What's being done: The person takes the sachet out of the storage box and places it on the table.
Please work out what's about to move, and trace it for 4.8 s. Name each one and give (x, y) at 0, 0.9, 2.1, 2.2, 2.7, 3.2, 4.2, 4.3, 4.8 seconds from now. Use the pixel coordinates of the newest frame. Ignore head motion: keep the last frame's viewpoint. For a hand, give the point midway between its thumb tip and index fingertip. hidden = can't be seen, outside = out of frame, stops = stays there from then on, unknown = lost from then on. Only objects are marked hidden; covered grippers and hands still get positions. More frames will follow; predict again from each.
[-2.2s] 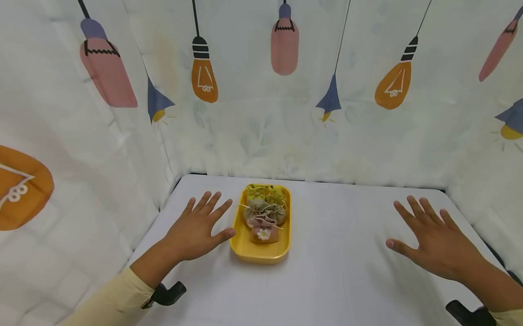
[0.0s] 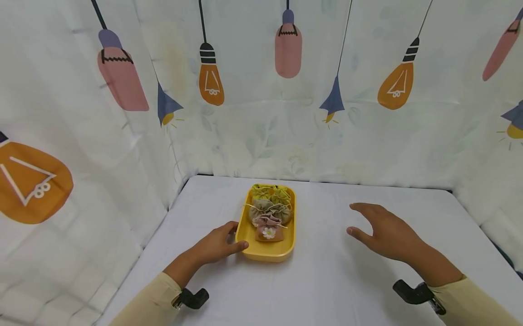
right hand: (343, 221) (316, 221) (298, 224) (296, 224) (289, 224) (281, 227) (269, 227) stops

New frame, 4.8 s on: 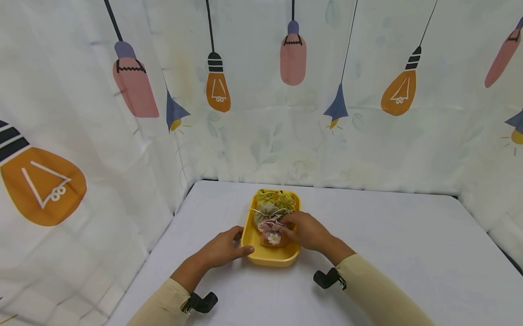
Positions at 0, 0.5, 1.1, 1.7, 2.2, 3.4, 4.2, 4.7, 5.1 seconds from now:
pink sachet with white flower: (274, 235) (281, 232) (286, 220) (308, 217) (324, 216) (354, 216) (369, 216) (381, 215) (390, 217)
right hand: (272, 232) (277, 225) (285, 211) (304, 207) (321, 205) (356, 204) (373, 203) (387, 203) (396, 205)

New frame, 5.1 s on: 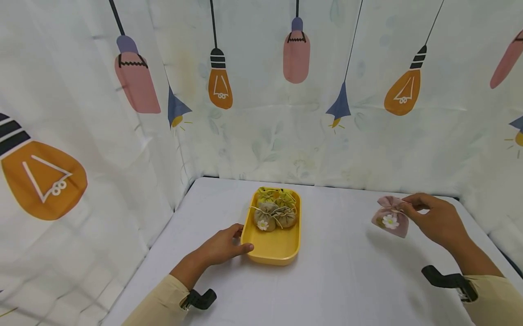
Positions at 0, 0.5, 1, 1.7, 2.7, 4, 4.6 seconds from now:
pink sachet with white flower: (391, 218) (396, 223) (397, 233) stops
right hand: (397, 205) (404, 210) (399, 210) (374, 206) (344, 209) (320, 210) (311, 212)

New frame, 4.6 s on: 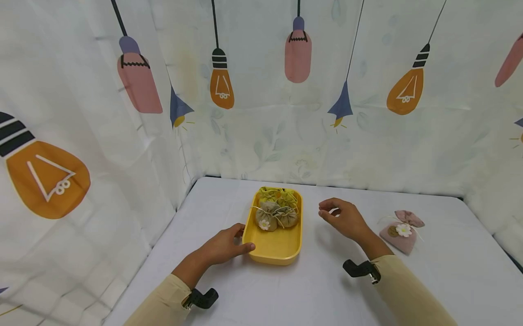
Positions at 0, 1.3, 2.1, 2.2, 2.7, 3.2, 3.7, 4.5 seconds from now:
olive burlap sachet: (287, 216) (287, 216) (287, 216) (287, 216) (286, 217) (286, 218) (287, 215) (294, 205)
right hand: (313, 211) (295, 214) (287, 213) (286, 213) (283, 214) (282, 214) (285, 209) (298, 196)

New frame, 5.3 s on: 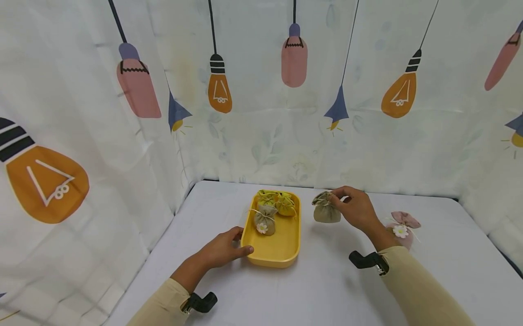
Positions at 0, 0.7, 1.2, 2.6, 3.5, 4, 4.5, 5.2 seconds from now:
olive burlap sachet: (327, 209) (341, 212) (349, 216) (354, 223) stops
right hand: (324, 198) (341, 202) (350, 204) (347, 200) (322, 202) (307, 205) (295, 209) (283, 212)

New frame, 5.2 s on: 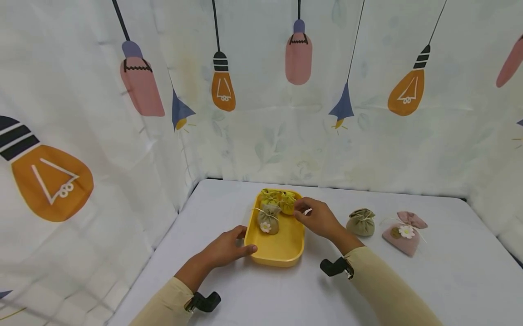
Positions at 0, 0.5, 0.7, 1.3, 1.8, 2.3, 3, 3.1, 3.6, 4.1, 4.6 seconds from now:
gray-beige sachet with white flower: (269, 220) (269, 220) (269, 220) (269, 220) (269, 220) (273, 222) (287, 220) (288, 219) (291, 212) (306, 207) (318, 205)
right hand: (286, 212) (279, 212) (276, 213) (271, 214) (268, 214) (269, 214) (284, 209) (286, 208) (292, 200) (306, 193) (318, 190)

